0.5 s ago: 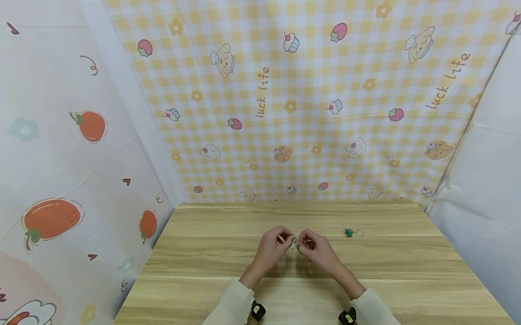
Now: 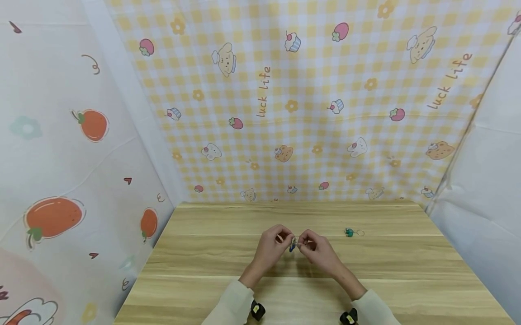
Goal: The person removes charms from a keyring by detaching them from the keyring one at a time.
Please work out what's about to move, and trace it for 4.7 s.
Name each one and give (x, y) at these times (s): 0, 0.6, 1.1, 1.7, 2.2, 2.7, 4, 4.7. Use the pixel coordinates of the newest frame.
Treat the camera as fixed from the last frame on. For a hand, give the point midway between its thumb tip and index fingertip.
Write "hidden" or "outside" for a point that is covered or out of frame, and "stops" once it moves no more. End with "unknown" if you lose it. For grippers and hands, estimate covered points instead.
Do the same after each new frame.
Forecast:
small key on a keyring: (295, 241) (295, 244) (292, 242) (290, 241) (288, 238) (282, 234) (266, 231) (259, 237)
blue charm with clasp: (292, 246) (297, 245) (296, 248) (298, 248) (303, 242) (318, 239) (350, 242) (358, 248)
left hand: (291, 238) (292, 240) (290, 238) (288, 236) (287, 235) (280, 230) (262, 226) (251, 233)
right hand: (296, 247) (295, 247) (296, 247) (297, 245) (306, 239) (322, 235) (360, 238) (372, 242)

